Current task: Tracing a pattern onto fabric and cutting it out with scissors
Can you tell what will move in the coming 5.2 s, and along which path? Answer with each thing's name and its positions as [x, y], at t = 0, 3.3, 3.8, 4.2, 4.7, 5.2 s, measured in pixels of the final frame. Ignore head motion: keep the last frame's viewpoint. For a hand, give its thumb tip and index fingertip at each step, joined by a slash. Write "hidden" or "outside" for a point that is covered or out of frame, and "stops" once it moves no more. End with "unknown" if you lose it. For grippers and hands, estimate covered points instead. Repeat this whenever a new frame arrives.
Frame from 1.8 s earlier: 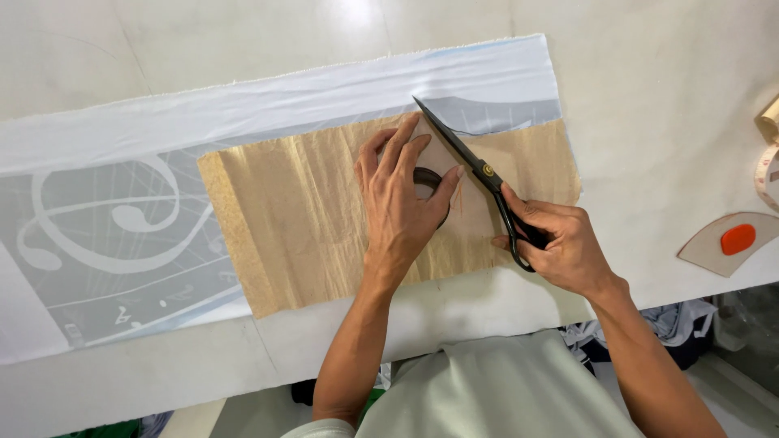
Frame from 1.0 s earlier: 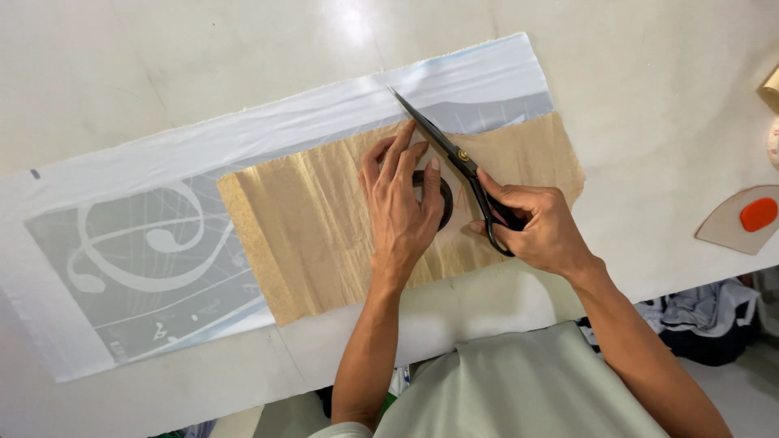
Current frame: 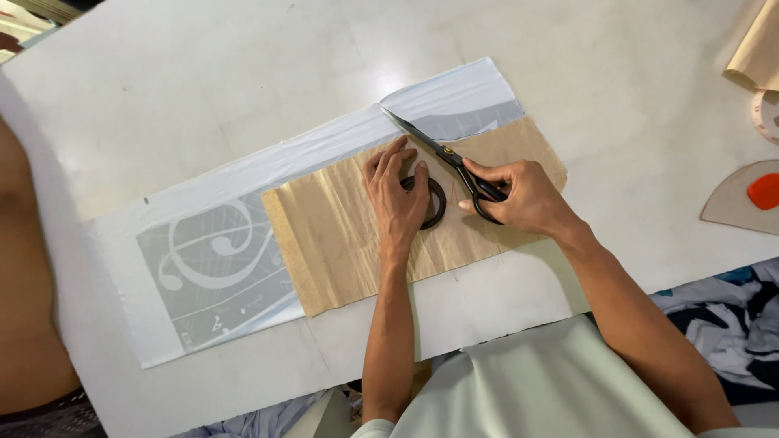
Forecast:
black tailor's scissors: [448, 155] [591, 89] [595, 96] [587, 101] [548, 94] [471, 113]
right hand: [468, 207]/[466, 166] [612, 118]/[602, 86] [623, 127]/[609, 95] [607, 133]/[595, 101] [600, 94]/[562, 87] [521, 112]/[484, 107]

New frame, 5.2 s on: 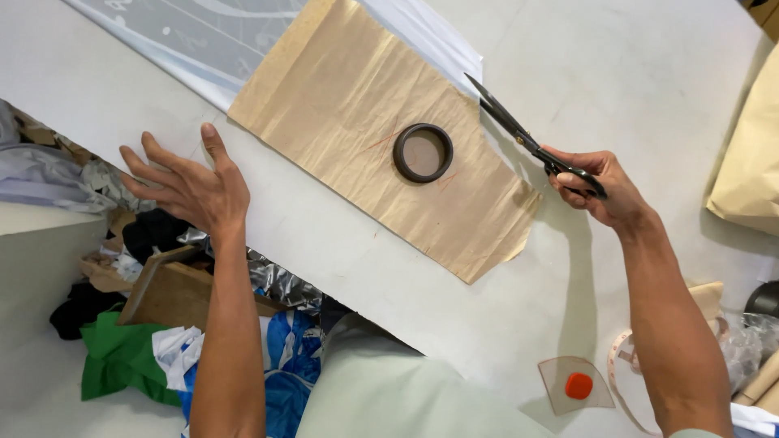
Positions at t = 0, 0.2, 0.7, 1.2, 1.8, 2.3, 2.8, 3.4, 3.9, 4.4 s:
black tailor's scissors: [529, 144] [526, 140] [525, 138] [509, 125] [494, 111] [483, 98] [470, 86] [456, 73] [442, 60] [430, 43]
right hand: [557, 181]/[539, 151] [551, 183]/[536, 149] [551, 183]/[537, 148] [535, 172]/[522, 135] [519, 159]/[507, 120] [505, 143]/[493, 109] [493, 129]/[481, 96] [478, 118]/[466, 85] [464, 103]/[453, 71] [453, 84]/[442, 53]

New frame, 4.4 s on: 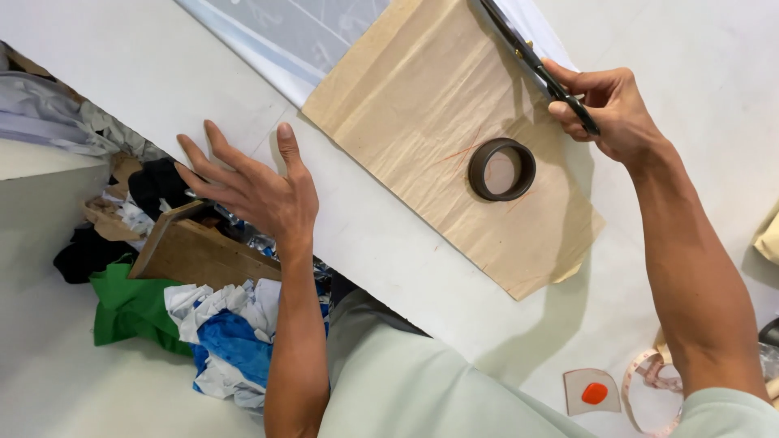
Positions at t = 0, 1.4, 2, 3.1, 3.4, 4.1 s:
black tailor's scissors: [531, 57] [498, 12] outside outside outside outside
left hand: [283, 126]/[207, 121] [282, 123]/[202, 116] [282, 124]/[203, 113] [279, 120]/[208, 108] [278, 120]/[226, 111] [273, 121]/[236, 115]
right hand: [550, 110]/[539, 69] [515, 70]/[507, 21] [502, 46]/outside outside outside outside

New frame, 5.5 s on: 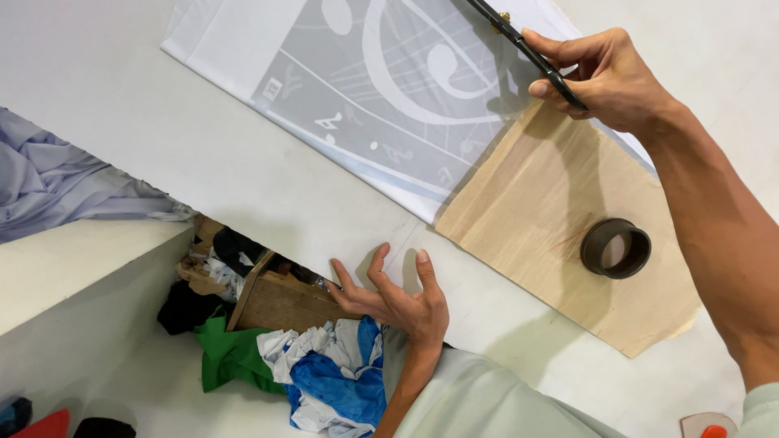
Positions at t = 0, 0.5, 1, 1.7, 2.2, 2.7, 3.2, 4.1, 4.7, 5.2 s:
black tailor's scissors: [511, 33] [495, 18] [492, 11] [487, 3] [482, 2] [609, 68] outside outside [590, 388] [265, 242]
left hand: [418, 253]/[389, 247] [419, 254]/[391, 247] [419, 253]/[393, 249] [419, 254]/[395, 249] [419, 255]/[398, 250] [419, 265]/[407, 259] [420, 289]/[404, 274] outside outside [230, 29]/outside
right hand: [531, 91]/[516, 40] [510, 75]/[501, 24] [495, 60]/[485, 11] [484, 43]/outside [468, 33]/outside [608, 144]/[618, 69] outside outside/[603, 412] [503, 400]/[578, 387] [207, 295]/[269, 263]

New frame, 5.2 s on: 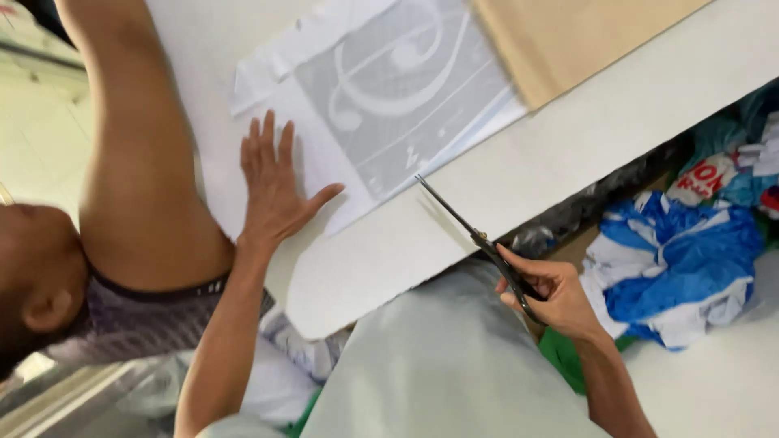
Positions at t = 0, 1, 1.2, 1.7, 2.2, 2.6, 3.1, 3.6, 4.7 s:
black tailor's scissors: [482, 241] [409, 249] [409, 251] [400, 233] [390, 217] [378, 200] [369, 185] [354, 169] [327, 145]
left hand: [345, 189]/[290, 124] [346, 225]/[291, 150] [345, 226]/[291, 150] [346, 225]/[291, 151] stops
right hand: [501, 296]/[499, 246] [420, 300]/[422, 262] [422, 301]/[422, 263] [412, 286]/[415, 247] [408, 277]/[403, 232] [399, 261]/[395, 213] [392, 233]/[384, 198] [377, 215]/[370, 181] [342, 180]/[347, 153]

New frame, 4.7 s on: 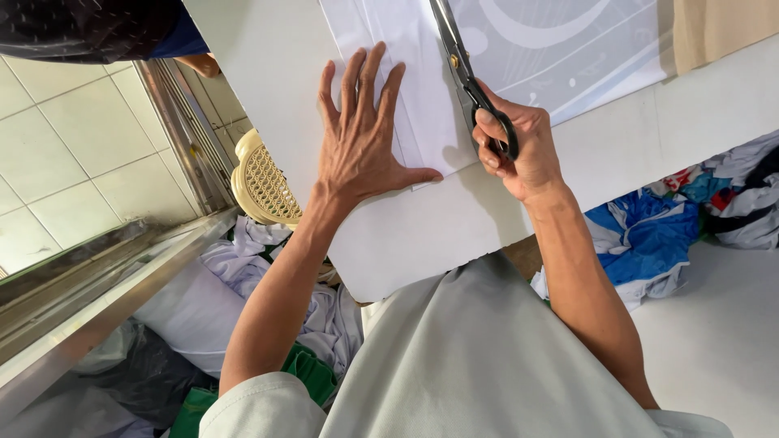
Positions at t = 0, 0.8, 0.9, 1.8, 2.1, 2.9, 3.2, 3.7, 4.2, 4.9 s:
black tailor's scissors: [458, 63] [503, 219] [546, 244] outside outside outside outside outside outside outside
white fabric offcut strip: [396, 30] [195, 38] [167, 69] hidden hidden hidden hidden hidden hidden hidden
left hand: [452, 179]/[401, 67] [170, 176]/[163, 187] [251, 244]/[230, 229] [478, 238]/[460, 238] [708, 248]/[699, 225] outside outside outside outside [664, 109]/[665, 119]
right hand: [478, 114]/[470, 80] [518, 265]/[520, 209] [552, 290]/[557, 227] outside outside outside outside outside outside outside

